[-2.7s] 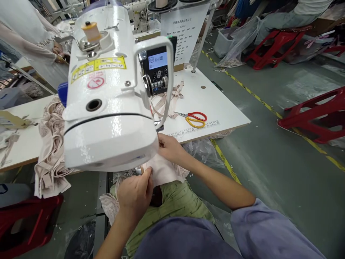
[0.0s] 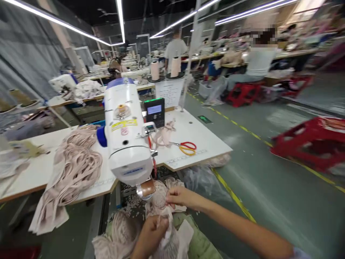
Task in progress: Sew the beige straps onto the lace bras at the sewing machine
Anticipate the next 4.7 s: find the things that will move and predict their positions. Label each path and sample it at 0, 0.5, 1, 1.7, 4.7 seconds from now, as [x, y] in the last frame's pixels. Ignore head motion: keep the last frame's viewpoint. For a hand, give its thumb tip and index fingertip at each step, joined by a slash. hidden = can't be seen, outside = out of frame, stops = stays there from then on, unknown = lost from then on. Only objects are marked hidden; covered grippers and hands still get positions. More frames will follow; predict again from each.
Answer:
beige lace bra: [161, 219] [164, 229] [157, 238] [160, 226] [157, 205]
beige strap: hidden [166, 136] [168, 189] [163, 186] hidden
left hand: [170, 220]/[166, 237] [160, 210]/[157, 225] [155, 216]/[152, 232] [155, 218]/[156, 204] [148, 197]/[150, 192]
right hand: [163, 198]/[167, 207] [158, 144]/[159, 145] [172, 210]/[171, 214] [161, 189]/[156, 194] [147, 170]/[147, 171]

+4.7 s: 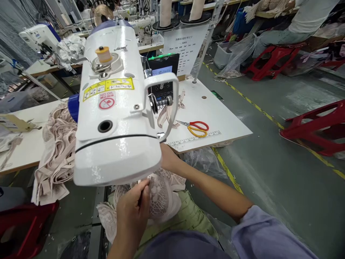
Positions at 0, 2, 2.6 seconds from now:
left hand: [147, 188]/[150, 180] [151, 191]/[144, 177] [139, 186]/[142, 185]
right hand: [146, 155]/[146, 156] [151, 153]/[149, 149] [157, 176]/[158, 171]

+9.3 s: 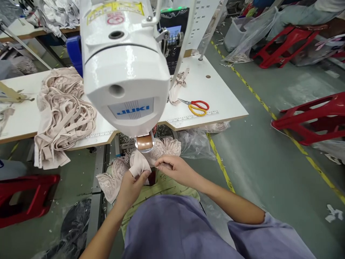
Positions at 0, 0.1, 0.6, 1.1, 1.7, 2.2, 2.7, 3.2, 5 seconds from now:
beige lace bra: [139, 164] [140, 164] [143, 164] [144, 162] [141, 162] [135, 152] [135, 149] [136, 150] [140, 153]
beige strap: [154, 163] [158, 167] [163, 169] [162, 165] [167, 155] hidden hidden hidden hidden
left hand: [149, 170]/[149, 174] [149, 171]/[150, 174] [155, 173]/[157, 171] [155, 166]/[152, 174] [129, 170]/[135, 157] [143, 171]/[140, 150] [142, 159]/[146, 144] [147, 159]/[147, 143] [148, 155]/[142, 141]
right hand: [160, 167]/[155, 167] [160, 168]/[157, 166] [162, 171]/[158, 168] [157, 168]/[157, 170] [159, 160]/[157, 160] [152, 141]/[158, 144] [149, 141]/[146, 138] [152, 141]/[148, 140] unknown

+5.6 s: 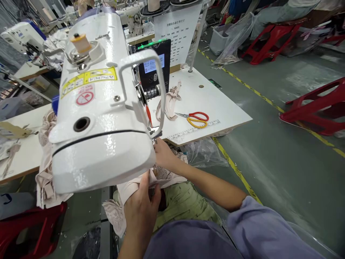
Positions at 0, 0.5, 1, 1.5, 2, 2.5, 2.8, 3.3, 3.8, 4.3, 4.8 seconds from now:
beige lace bra: [148, 180] [149, 178] [145, 185] [151, 191] [148, 195] [144, 198] [144, 198] [144, 205] [143, 204] [145, 199] [142, 205]
red and yellow scissors: [195, 119] [195, 119] [195, 119] [195, 119] [195, 119] [195, 119] [195, 119] [194, 126] [207, 188] [170, 211] [177, 223]
left hand: [153, 185]/[145, 167] [153, 186]/[145, 168] [166, 197]/[144, 179] [166, 210]/[169, 210] [153, 199]/[158, 209] [155, 201]/[159, 209] [154, 197]/[154, 207] [147, 201]/[151, 210] [138, 199]/[145, 200] [146, 200]/[151, 208] [138, 200]/[144, 209]
right hand: [145, 149]/[139, 146] [144, 149]/[140, 144] [160, 174]/[158, 166] [166, 210]/[167, 215] [159, 196]/[156, 188] [158, 198]/[156, 197] [161, 199]/[159, 199] [192, 128]/[192, 124] [208, 192]/[205, 180] [179, 214]/[168, 203] [190, 225]/[176, 207]

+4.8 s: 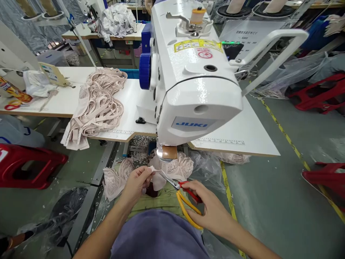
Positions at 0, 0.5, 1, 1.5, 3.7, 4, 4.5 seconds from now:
beige lace bra: [154, 173] [150, 173] [150, 174] [153, 172] [159, 159] stops
red and yellow scissors: [183, 196] [169, 189] [182, 187] [229, 119] stops
left hand: [152, 168]/[153, 177] [152, 169]/[153, 178] [154, 169]/[153, 178] [159, 179]/[165, 181] [166, 169]/[166, 150] stops
right hand: [188, 206]/[181, 188] [172, 195]/[167, 181] [188, 191]/[182, 181] [187, 166]/[185, 155] unknown

